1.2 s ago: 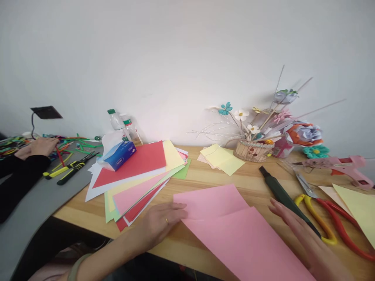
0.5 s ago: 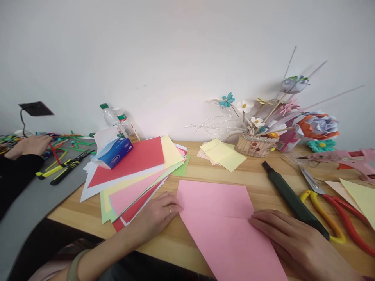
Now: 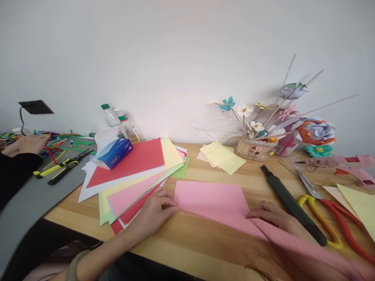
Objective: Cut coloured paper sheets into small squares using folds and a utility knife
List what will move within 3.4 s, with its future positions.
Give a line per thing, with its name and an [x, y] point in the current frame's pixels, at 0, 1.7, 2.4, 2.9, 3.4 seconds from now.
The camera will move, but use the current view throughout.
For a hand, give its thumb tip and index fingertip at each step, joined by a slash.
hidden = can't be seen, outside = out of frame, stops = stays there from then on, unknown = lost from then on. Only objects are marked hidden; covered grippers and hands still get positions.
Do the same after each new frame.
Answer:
pink paper sheet: [231, 215] [238, 220] [239, 219] [220, 227] [224, 202]
left hand: [178, 206]/[178, 212] [178, 199]/[174, 202] [170, 189]/[172, 192] [179, 217]/[186, 217] [179, 208]/[176, 217]
right hand: [253, 220]/[245, 220] [263, 208]/[257, 218] [298, 209]/[288, 210] [266, 241]/[247, 231] [257, 228]/[251, 231]

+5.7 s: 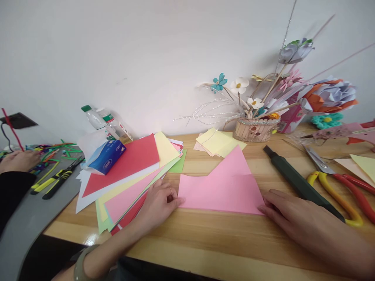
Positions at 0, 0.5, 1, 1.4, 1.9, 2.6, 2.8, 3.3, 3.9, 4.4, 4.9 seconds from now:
pink paper sheet: [226, 187] [227, 188] [228, 187] [234, 182] [232, 180] [232, 179] [232, 180] [231, 180] [232, 181] [228, 188] [225, 187]
left hand: [183, 197]/[173, 206] [182, 198]/[174, 206] [192, 205]/[206, 214] [230, 209]/[236, 212] [228, 209]/[243, 209] [226, 209]/[243, 209] [227, 211]/[242, 211] [227, 215]/[240, 217] [224, 215]/[239, 214] [189, 216]/[201, 209] [166, 212]/[185, 208]
right hand: [260, 205]/[261, 208] [264, 207]/[264, 209] [263, 204]/[275, 216] [265, 204]/[276, 215] [276, 241]/[251, 215] [274, 240]/[245, 215] [274, 238]/[245, 215] [293, 238]/[262, 211] [287, 242]/[255, 216] [286, 242]/[256, 217] [287, 246]/[260, 219]

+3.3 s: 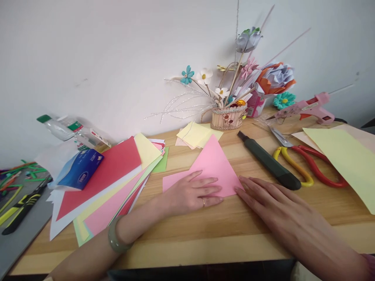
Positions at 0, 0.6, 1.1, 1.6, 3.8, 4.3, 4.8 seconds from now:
pink paper sheet: [211, 168] [212, 169] [209, 176] [205, 175] [196, 171] stops
dark green utility knife: [268, 161] [268, 161] [268, 161] [268, 161] [268, 161] [249, 154] [233, 148]
left hand: [210, 201]/[222, 200] [208, 202]/[221, 198] [176, 211]/[186, 202] [153, 213]/[171, 204] [190, 154]/[187, 148] [204, 166]/[197, 160] [196, 159]/[196, 159]
right hand: [264, 207]/[239, 190] [260, 212]/[234, 196] [260, 213]/[234, 197] [262, 215]/[237, 198] [262, 161]/[264, 142] unknown

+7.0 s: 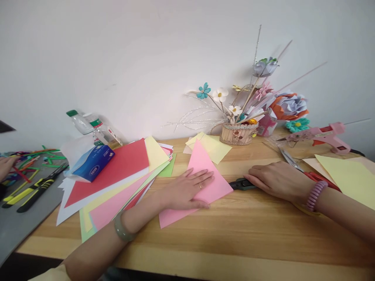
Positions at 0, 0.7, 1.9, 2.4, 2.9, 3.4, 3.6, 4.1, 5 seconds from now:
pink paper sheet: [202, 180] [202, 179] [199, 171] [197, 168] [198, 170] hidden hidden hidden [196, 170]
dark green utility knife: [247, 183] [249, 185] [250, 185] [249, 185] [250, 186] [251, 186] [250, 186] [253, 190] [251, 191]
left hand: [211, 211]/[216, 177] [211, 211]/[216, 177] [225, 197]/[227, 175] [230, 196]/[231, 175] [230, 195]/[231, 175] unknown
right hand: [244, 175]/[254, 183] [247, 175]/[258, 186] [249, 175]/[264, 188] [251, 176]/[263, 187] [251, 176]/[263, 187] [252, 177]/[266, 189] [251, 177]/[265, 189] [255, 180]/[269, 193] [253, 182]/[266, 195]

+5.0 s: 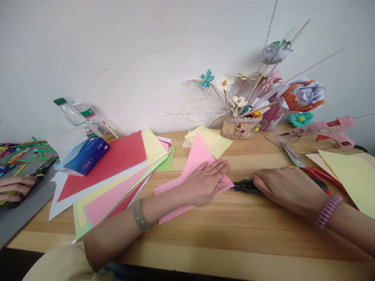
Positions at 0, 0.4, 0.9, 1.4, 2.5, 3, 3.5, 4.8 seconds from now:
pink paper sheet: [196, 164] [196, 163] hidden hidden [203, 177] [205, 176] stops
dark green utility knife: [252, 186] [250, 187] [246, 189] [244, 191] [241, 190] [238, 187] [241, 190] [232, 193]
right hand: [255, 177]/[267, 190] [253, 178]/[265, 191] [249, 179]/[260, 192] [247, 180]/[258, 193] [245, 181]/[254, 192] [243, 178]/[251, 188] [245, 180]/[254, 192] [235, 183]/[243, 193]

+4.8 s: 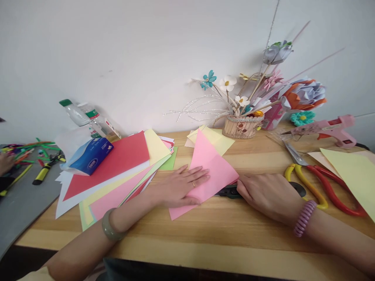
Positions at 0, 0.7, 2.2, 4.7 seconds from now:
pink paper sheet: [209, 173] [209, 173] [209, 165] [209, 165]
dark green utility knife: [236, 191] [233, 193] [244, 182] hidden
left hand: [202, 205]/[212, 177] [202, 205]/[211, 177] [213, 203]/[217, 173] [234, 201]/[232, 193]
right hand: [238, 181]/[246, 191] [233, 184]/[241, 190] [234, 180]/[238, 174] unknown

